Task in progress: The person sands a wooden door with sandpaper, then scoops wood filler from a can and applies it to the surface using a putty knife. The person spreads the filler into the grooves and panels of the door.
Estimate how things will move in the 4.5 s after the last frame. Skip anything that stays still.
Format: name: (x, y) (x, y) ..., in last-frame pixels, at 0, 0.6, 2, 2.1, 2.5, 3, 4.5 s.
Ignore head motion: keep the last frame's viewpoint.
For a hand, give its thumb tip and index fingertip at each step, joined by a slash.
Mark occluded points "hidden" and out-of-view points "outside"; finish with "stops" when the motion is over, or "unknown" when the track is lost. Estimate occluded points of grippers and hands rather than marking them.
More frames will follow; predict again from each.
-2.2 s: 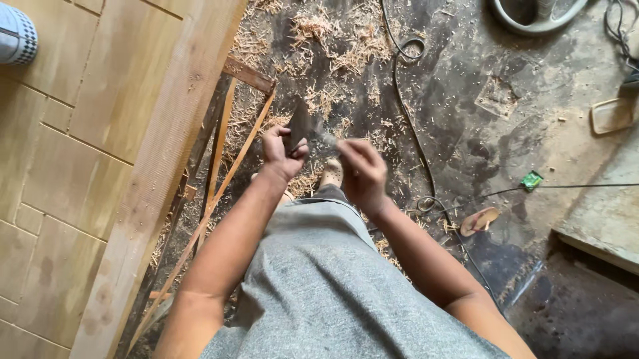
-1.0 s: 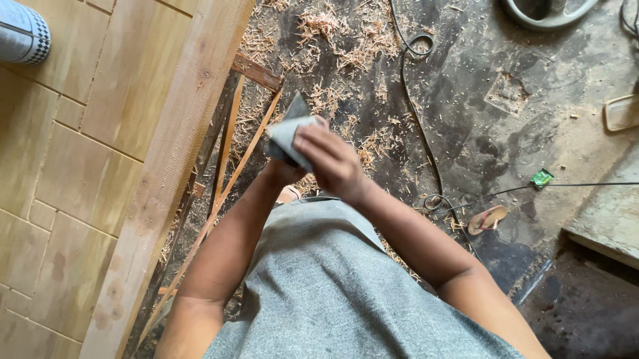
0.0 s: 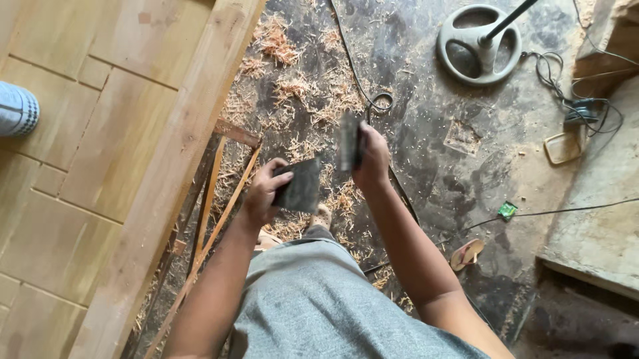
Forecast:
dark metal scraper blade: (298, 185) (312, 164) (284, 190) (291, 180) (241, 195) (201, 239) (212, 274)
gray metal scraper blade: (348, 143) (374, 167) (327, 158) (320, 161) (259, 171) (193, 231) hidden
white can of wood filler: (16, 110) (16, 110) (16, 110) (16, 110) (16, 110) (16, 110) (108, 215)
round metal can lid: hidden hidden hidden hidden outside outside (102, 186)
flat wooden stick: hidden hidden hidden hidden outside outside (97, 201)
left hand: (290, 171)/(290, 167) (303, 144)/(303, 141) (275, 193)/(271, 180) (282, 187)/(281, 177) (230, 198)/(233, 197) (199, 252)/(200, 239) (218, 285)/(216, 277)
right hand: (368, 127)/(354, 131) (377, 141)/(381, 152) (341, 150)/(339, 151) (329, 151)/(332, 152) (273, 163)/(265, 157) (199, 240)/(202, 237) (137, 211)/(62, 198)

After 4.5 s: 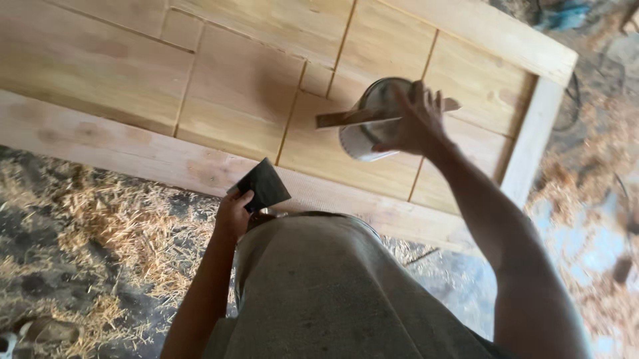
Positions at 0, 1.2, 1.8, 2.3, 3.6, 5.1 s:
dark metal scraper blade: (262, 185) (277, 184) (341, 125) (316, 108) (202, 176) (203, 186)
white can of wood filler: (374, 125) (376, 160) (368, 169) (342, 159) (199, 123) (199, 123)
round metal can lid: (389, 112) (391, 161) (382, 166) (354, 155) (289, 164) (289, 164)
flat wooden stick: (384, 114) (454, 174) (427, 161) (405, 136) (247, 4) (277, 97)
left hand: (252, 195)/(256, 188) (268, 184)/(269, 186) (324, 133)/(330, 128) (310, 115)/(310, 115) (193, 186)/(194, 184) (194, 196)/(199, 193)
right hand: (377, 153)/(391, 83) (395, 194)/(424, 183) (411, 164)/(407, 164) (395, 156)/(381, 140) (253, 93)/(257, 92) (274, 108)/(282, 109)

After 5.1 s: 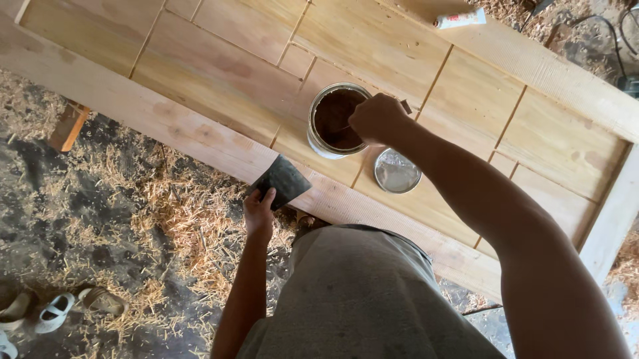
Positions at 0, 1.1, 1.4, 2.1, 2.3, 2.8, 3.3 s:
dark metal scraper blade: (282, 182) (284, 136) (283, 139) (290, 129) (300, 126) (308, 134) (316, 127)
flat wooden stick: (374, 117) (406, 102) (404, 105) (407, 112) (398, 127) (416, 123) (439, 109)
left hand: (272, 188)/(276, 187) (271, 137)/(277, 142) (271, 139)/(278, 144) (276, 128)/(282, 138) (279, 126)/(288, 132) (287, 125)/(299, 126) (290, 119)/(299, 121)
right hand: (370, 126)/(375, 128) (449, 115)/(450, 106) (447, 120)/(448, 112) (457, 128)/(457, 117) (448, 138)/(446, 126) (446, 134)/(432, 123) (473, 125)/(457, 115)

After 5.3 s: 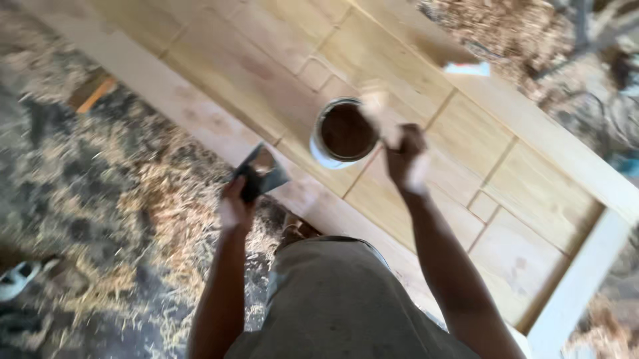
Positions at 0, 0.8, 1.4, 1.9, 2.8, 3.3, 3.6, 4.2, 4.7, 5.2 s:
dark metal scraper blade: (261, 172) (286, 194) (295, 214) (347, 211) (379, 261) (365, 221) (386, 207) stops
gray metal scraper blade: hidden hidden hidden hidden (374, 238) (424, 266) (421, 264) (401, 275) (386, 318) (405, 346)
round metal can lid: hidden (363, 126) outside stops
flat wooden stick: (388, 125) (332, 121) (319, 125) outside stops
small white and red tube: (467, 69) (467, 69) (467, 69) (467, 69) (467, 69) (467, 69) (467, 69) (525, 89) (506, 312) outside
left hand: (245, 188)/(242, 178) (269, 194)/(272, 192) (287, 209)/(294, 209) (335, 212)/(338, 218) (365, 243)/(369, 250) (354, 210)/(350, 197) (446, 158)/(447, 140) (470, 90)/(471, 76) (430, 283)/(423, 279) (459, 306)/(447, 277)
right hand: (400, 148)/(402, 141) (343, 146)/(351, 138) (319, 139)/(334, 124) (407, 199)/(412, 195) (384, 260)/(380, 250) (433, 276)/(430, 273) (430, 268)/(429, 265) (410, 278)/(408, 278) (403, 328)/(401, 326) (410, 354)/(405, 351)

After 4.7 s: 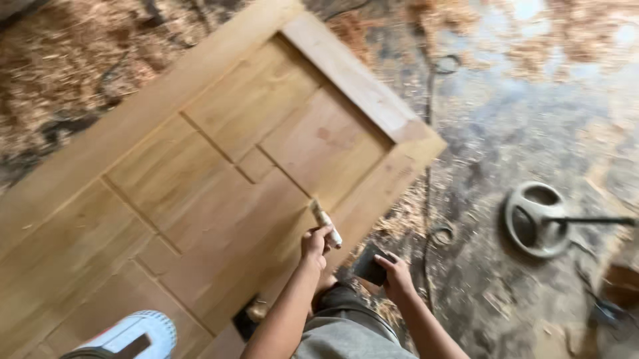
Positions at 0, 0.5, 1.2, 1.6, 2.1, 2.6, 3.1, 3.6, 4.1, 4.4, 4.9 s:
gray metal scraper blade: (371, 265) (395, 238) (408, 218) (410, 211) (414, 204) (409, 197) (409, 209) (409, 203) (401, 197) (398, 200) (401, 207)
small white and red tube: (326, 224) (325, 174) (343, 172) (362, 171) (369, 176) (371, 171) (359, 174) (361, 171) (368, 171) stops
left hand: (327, 218)/(325, 219) (345, 169)/(320, 176) (359, 163)/(349, 152) (393, 148)/(384, 134) (397, 149)/(390, 136) (395, 148)/(389, 134) (383, 146)/(377, 132) (381, 145)/(374, 132) (389, 147)/(382, 136) stops
right hand: (378, 245)/(376, 242) (402, 233)/(400, 234) (414, 217)/(410, 215) (415, 206)/(412, 206) (417, 197)/(418, 198) (410, 190)/(406, 188) (412, 198)/(412, 197) (410, 197)/(411, 197) (404, 193)/(404, 192) (400, 195)/(401, 195) (405, 200)/(404, 198)

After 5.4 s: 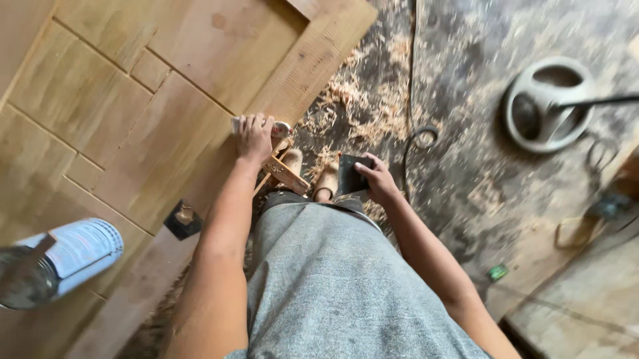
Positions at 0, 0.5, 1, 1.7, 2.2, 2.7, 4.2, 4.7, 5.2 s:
dark metal scraper blade: (184, 220) (184, 220) (184, 220) (237, 219) (265, 196) (285, 185) (292, 184) (291, 188) (303, 185)
gray metal scraper blade: (352, 174) (304, 151) (307, 180) (321, 183) (321, 197) (240, 225) (238, 248) stops
small white and red tube: (260, 127) (83, 261) outside outside stops
left hand: (268, 130)/(272, 118) (146, 201)/(119, 204) (100, 302)/(64, 312) (216, 251)/(199, 247) (215, 232)/(228, 215) (224, 224)/(236, 204) (242, 221)/(258, 217) (238, 224)/(252, 220) (242, 218)/(252, 209)
right hand: (356, 164)/(358, 163) (304, 138)/(298, 135) (306, 170)/(300, 165) (326, 176)/(323, 171) (320, 195)/(317, 186) (241, 229)/(234, 222) (238, 240)/(237, 240) (233, 240)/(233, 240) (237, 242)/(239, 239)

